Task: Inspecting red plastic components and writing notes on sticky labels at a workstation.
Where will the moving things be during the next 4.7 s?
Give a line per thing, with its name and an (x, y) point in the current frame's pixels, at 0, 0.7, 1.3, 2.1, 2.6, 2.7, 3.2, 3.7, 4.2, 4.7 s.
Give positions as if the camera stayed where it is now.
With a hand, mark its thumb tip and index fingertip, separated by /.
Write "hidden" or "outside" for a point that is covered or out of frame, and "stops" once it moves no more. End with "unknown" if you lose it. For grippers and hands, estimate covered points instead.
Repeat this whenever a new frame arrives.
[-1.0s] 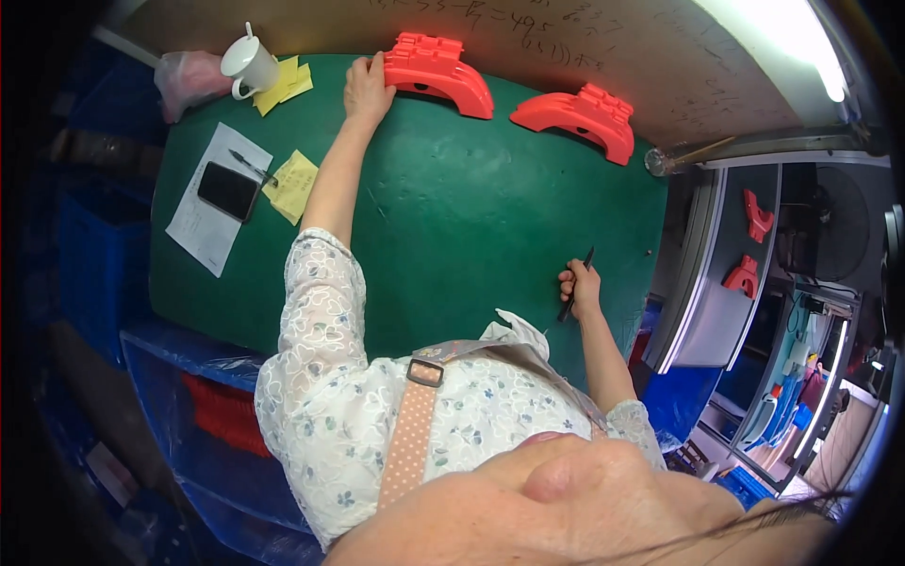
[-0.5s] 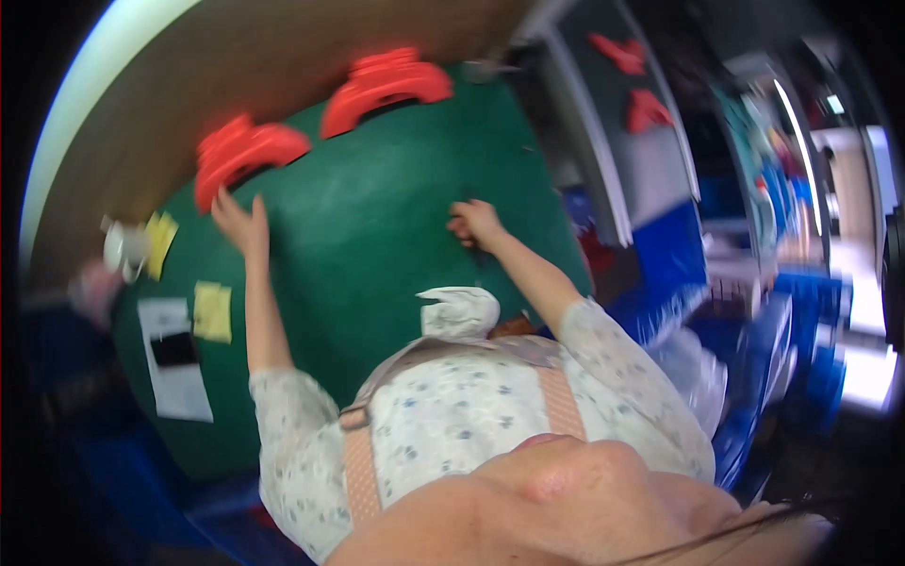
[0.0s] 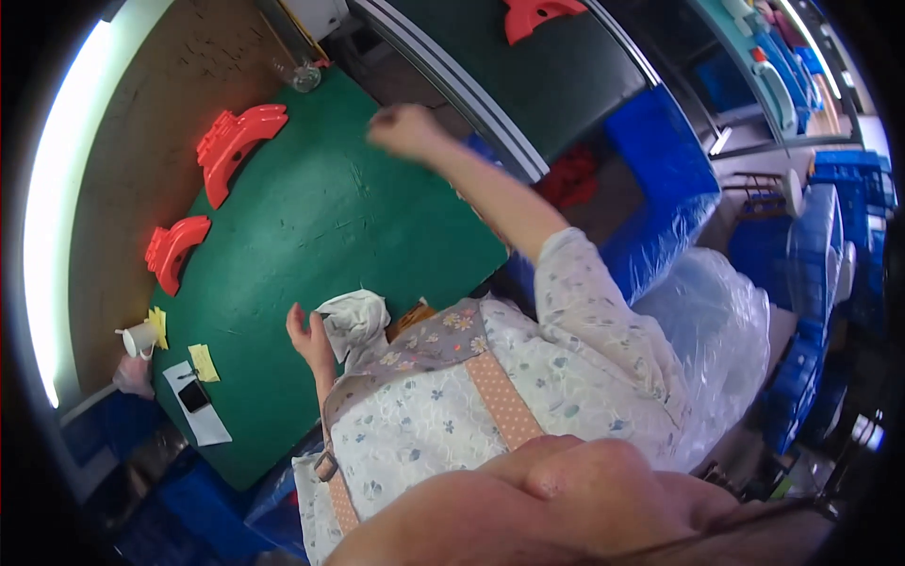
red arched plastic part: (534, 14) (511, 12) (323, 211) (309, 270) (264, 383) (260, 389) (257, 377) (226, 357) (191, 341) (174, 301)
red arched plastic part: outside outside outside outside (365, 241) (359, 248) (379, 244) stops
black trimming knife: hidden hidden hidden hidden (367, 266) (367, 272) (291, 291) (298, 292) (249, 274) (329, 256)
left hand: (310, 318)/(293, 308) (380, 232)/(370, 217) (334, 246)/(347, 216) (301, 299)/(329, 263) (274, 400)/(286, 352) (278, 398)/(285, 355) (278, 386)/(259, 379) (251, 379)/(236, 356) (206, 337)/(210, 314) (171, 291)/(184, 274)
right hand: (367, 139)/(370, 130) (502, 53)/(523, 40) (446, 7)/(453, 5) outside (375, 264)/(362, 245) (370, 271)/(352, 254) (264, 277)/(273, 286) (275, 275)/(280, 282) (231, 268)/(234, 270) (298, 250)/(310, 246)

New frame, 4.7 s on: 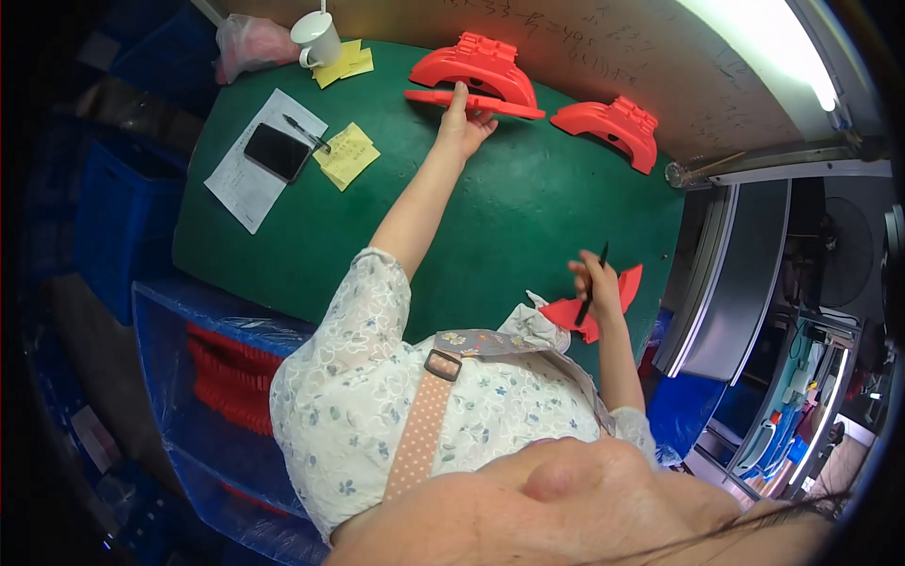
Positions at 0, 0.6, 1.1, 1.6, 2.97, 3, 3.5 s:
red arched plastic part: (475, 103) (480, 78) (503, 94) stops
red arched plastic part: (593, 304) (593, 304) (593, 304) (608, 277) (611, 337) (610, 337) (615, 331)
black trimming knife: (593, 284) (610, 339) (608, 363) (602, 334) (619, 331) (618, 330) (648, 338)
left hand: (457, 83)/(471, 92) (469, 71)/(458, 81) (503, 139)/(498, 135) (574, 306)/(601, 280) (604, 348)/(611, 326) stops
right hand: (588, 254)/(580, 254) (614, 309)/(609, 306) (612, 339)/(610, 336) (618, 310)/(609, 305) (619, 338)/(623, 328) (618, 338)/(622, 328) (636, 329)/(635, 324)

